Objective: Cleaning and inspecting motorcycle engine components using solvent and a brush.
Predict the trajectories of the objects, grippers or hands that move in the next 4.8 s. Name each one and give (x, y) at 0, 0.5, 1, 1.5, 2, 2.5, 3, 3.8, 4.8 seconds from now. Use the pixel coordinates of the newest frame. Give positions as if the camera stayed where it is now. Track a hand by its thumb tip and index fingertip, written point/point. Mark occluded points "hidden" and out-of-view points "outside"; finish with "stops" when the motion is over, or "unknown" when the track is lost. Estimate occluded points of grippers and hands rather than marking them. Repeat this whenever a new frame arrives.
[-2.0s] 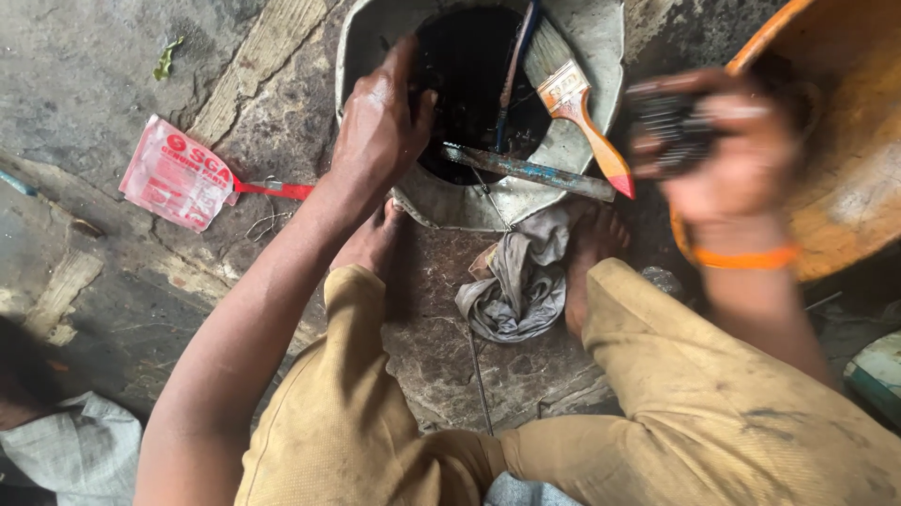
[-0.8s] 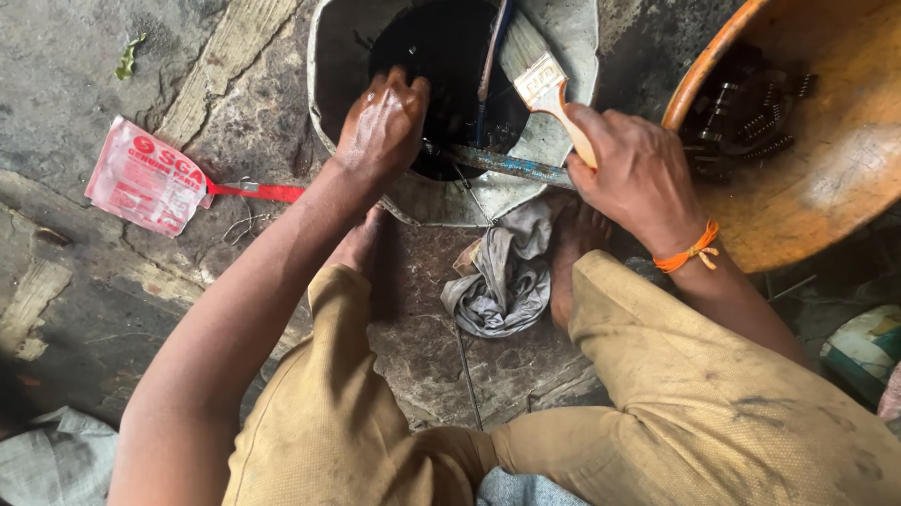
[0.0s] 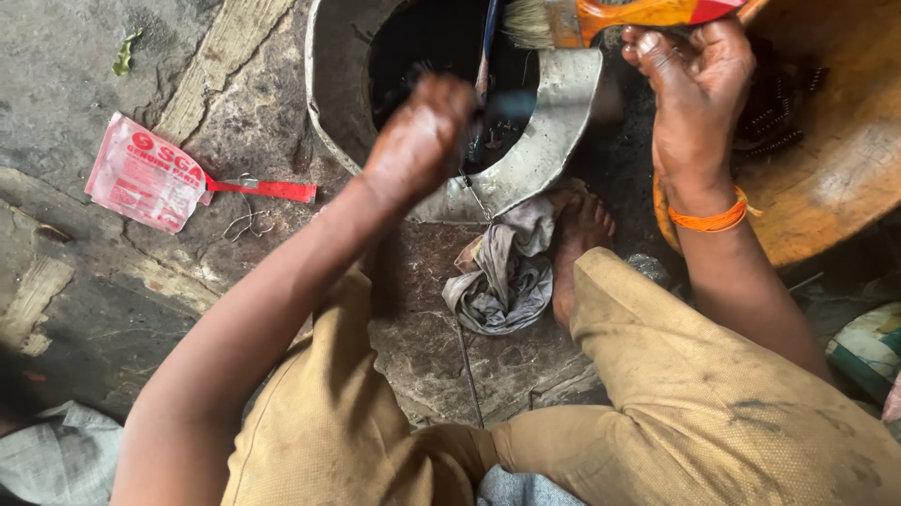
orange-handled paintbrush: (602, 17) (619, 30) stops
blue hacksaw blade: (535, 103) (504, 70) (471, 36) stops
blue toothbrush: (484, 70) (484, 70) (547, 78) (512, 45) stops
thin metal rod with wire: (474, 194) (474, 194) (474, 194) (474, 194) (474, 194) (469, 163) (478, 129) (476, 129) (495, 115)
left hand: (470, 120)/(472, 100) (389, 14)/outside (424, 129)/(440, 98) (419, 136)/(440, 95) (437, 139)/(451, 106) (452, 142)/(462, 109) (453, 134)/(461, 122) (442, 122)/(449, 103) (427, 110)/(444, 108)
right hand: (644, 37)/(659, 20) (556, 128)/(548, 116) (514, 93)/(519, 100) (506, 92)/(504, 82) (481, 148)/(474, 105) (492, 121)/(475, 118) (484, 124)/(479, 124) (508, 117)/(488, 106) (496, 123)/(489, 105)

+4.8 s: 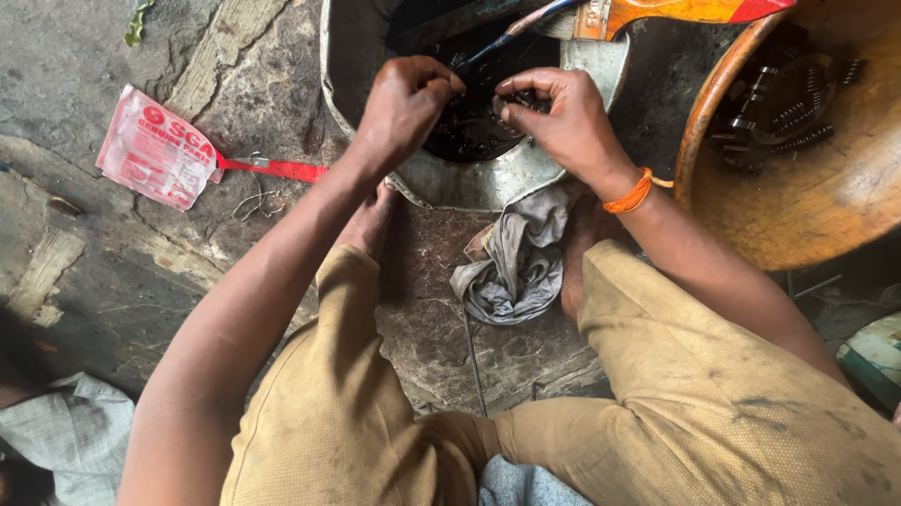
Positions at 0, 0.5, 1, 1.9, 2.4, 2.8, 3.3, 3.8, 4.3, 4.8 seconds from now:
thin metal rod with wire: (496, 101) hidden hidden (482, 108) (491, 112) (491, 87) (478, 95) (483, 126) (495, 102) (505, 98)
left hand: (433, 91)/(451, 90) (435, 104)/(432, 88) (433, 94)/(422, 77) (405, 117)/(404, 103) (479, 114)/(485, 94) (445, 60)/(452, 52) (476, 69)/(473, 53) (494, 100)/(495, 82) (498, 110)/(507, 92) (498, 105)/(507, 95)
right hand: (505, 107)/(499, 88) (500, 115)/(508, 106) (482, 130)/(475, 120) (524, 117)/(528, 107) (499, 126)/(499, 109) (526, 117)/(523, 105) (489, 147)/(486, 132) (518, 89)/(513, 53) (519, 87)/(528, 75) (526, 88)/(535, 80)

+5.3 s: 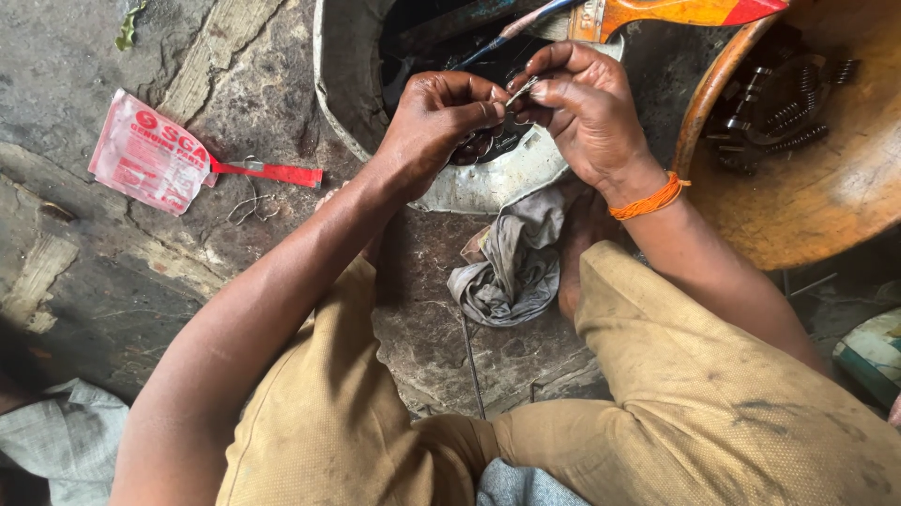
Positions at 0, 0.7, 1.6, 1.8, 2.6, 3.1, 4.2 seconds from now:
thin metal rod with wire: (508, 101) (509, 103) (503, 101) (505, 98) (508, 104) (513, 103) (495, 88)
left hand: (500, 110)/(508, 106) (497, 110)/(505, 109) (487, 110)/(498, 107) (492, 106)/(507, 106) (498, 107)/(510, 111) (500, 108)/(510, 102) (467, 100)/(480, 84)
right hand: (541, 84)/(537, 64) (538, 77)/(533, 62) (528, 91)/(526, 72) (536, 84)/(529, 69) (539, 75)/(529, 63) (538, 72)/(529, 83) (518, 111)/(518, 74)

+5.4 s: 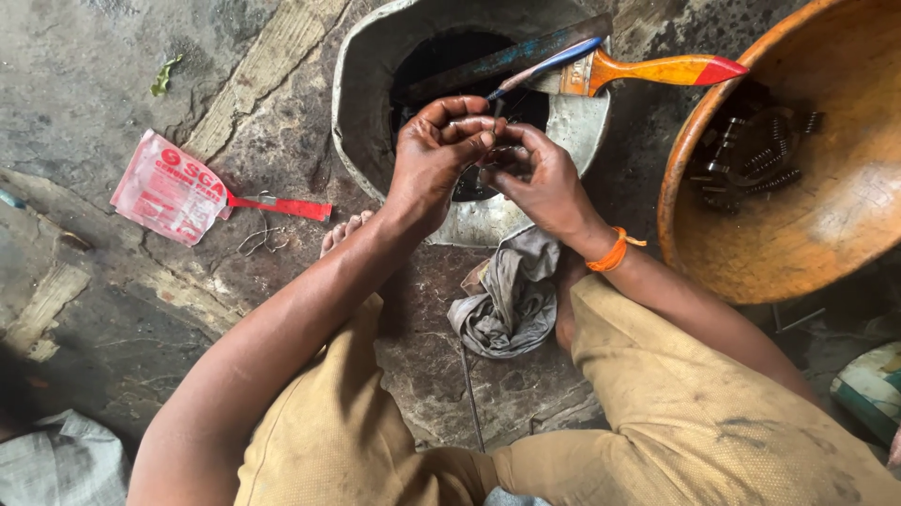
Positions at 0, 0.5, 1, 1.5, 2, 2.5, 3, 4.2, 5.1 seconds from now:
thin metal rod with wire: (496, 141) (514, 47) hidden hidden hidden hidden hidden hidden hidden
left hand: (489, 136)/(483, 104) (462, 145)/(463, 128) (472, 165)/(471, 154) (450, 168)/(446, 122) (448, 172)/(458, 127) (440, 175)/(447, 155) (455, 179)/(458, 156) (449, 182)/(451, 166) (475, 150)/(478, 153)
right hand: (489, 169)/(489, 134) (502, 52)/(498, 37) unknown

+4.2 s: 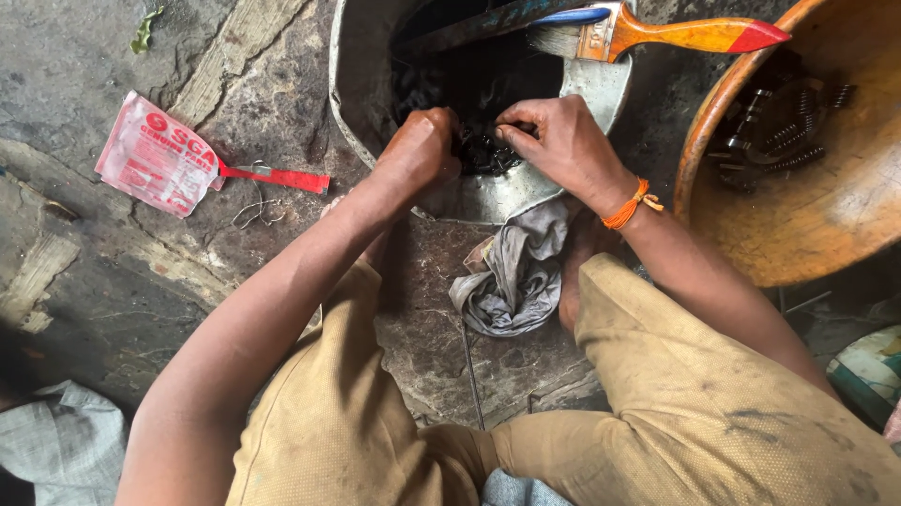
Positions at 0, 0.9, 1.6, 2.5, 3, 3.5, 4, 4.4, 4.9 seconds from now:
blue toothbrush: (556, 18) (556, 18) (515, 41) (490, 177) (486, 231) (510, 191) (473, 168) (471, 189) (478, 177)
small round metal part: hidden (474, 127) (479, 123) (467, 116) (462, 113) (501, 108) (484, 91) (478, 94) (482, 76)
left hand: (447, 157)/(450, 140) (476, 123)/(479, 127) (470, 114)/(470, 114) (431, 132)/(430, 127) (470, 125)/(460, 111) (485, 120)/(493, 94) (480, 100)/(491, 79) (468, 100)/(479, 74) (467, 91)/(479, 63)
right hand: (500, 133)/(501, 125) (522, 111)/(520, 108) (550, 40)/(551, 45) (540, 199)/(550, 193) (512, 275)/(503, 252) (532, 247)/(535, 208) (483, 227)/(487, 185) (484, 224)/(489, 180) (493, 237)/(493, 188)

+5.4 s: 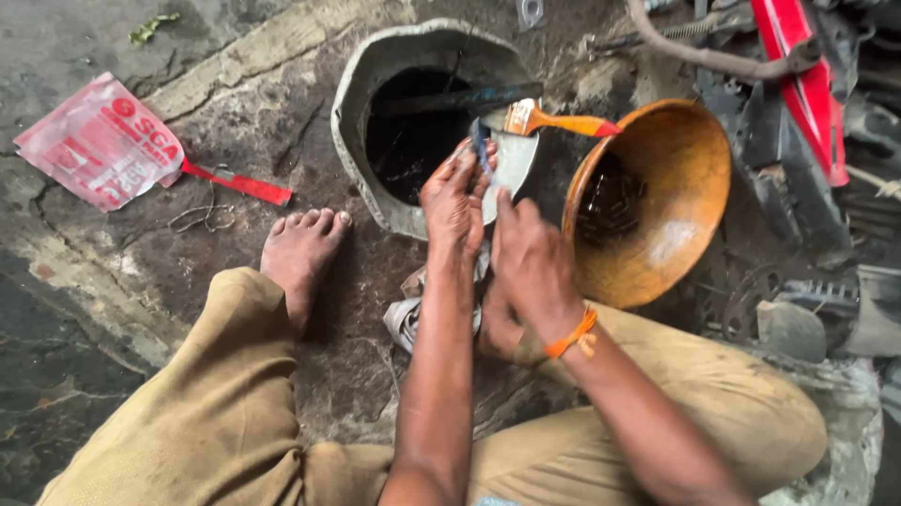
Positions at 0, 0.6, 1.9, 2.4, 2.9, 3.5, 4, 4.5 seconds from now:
blue toothbrush: (494, 183) (481, 210) (488, 201) (490, 209) (501, 198) (501, 204) (493, 214) (484, 223)
small round metal part: (476, 146) (470, 149) (473, 145) (460, 153) (453, 159) (467, 160) (473, 165) (470, 173)
left hand: (461, 157)/(468, 143) (465, 155)/(470, 143) (458, 155)/(463, 143) (439, 153)/(456, 138) (431, 141)/(465, 150) (461, 159)/(473, 150) (469, 164)/(475, 157) (461, 172)/(471, 170)
right hand: (498, 240)/(500, 206) (497, 237)/(501, 211) (494, 243)/(495, 215) (497, 223)/(497, 221) (517, 221)/(513, 205) (511, 240)/(510, 209) (508, 248)/(506, 217) (499, 259)/(500, 222)

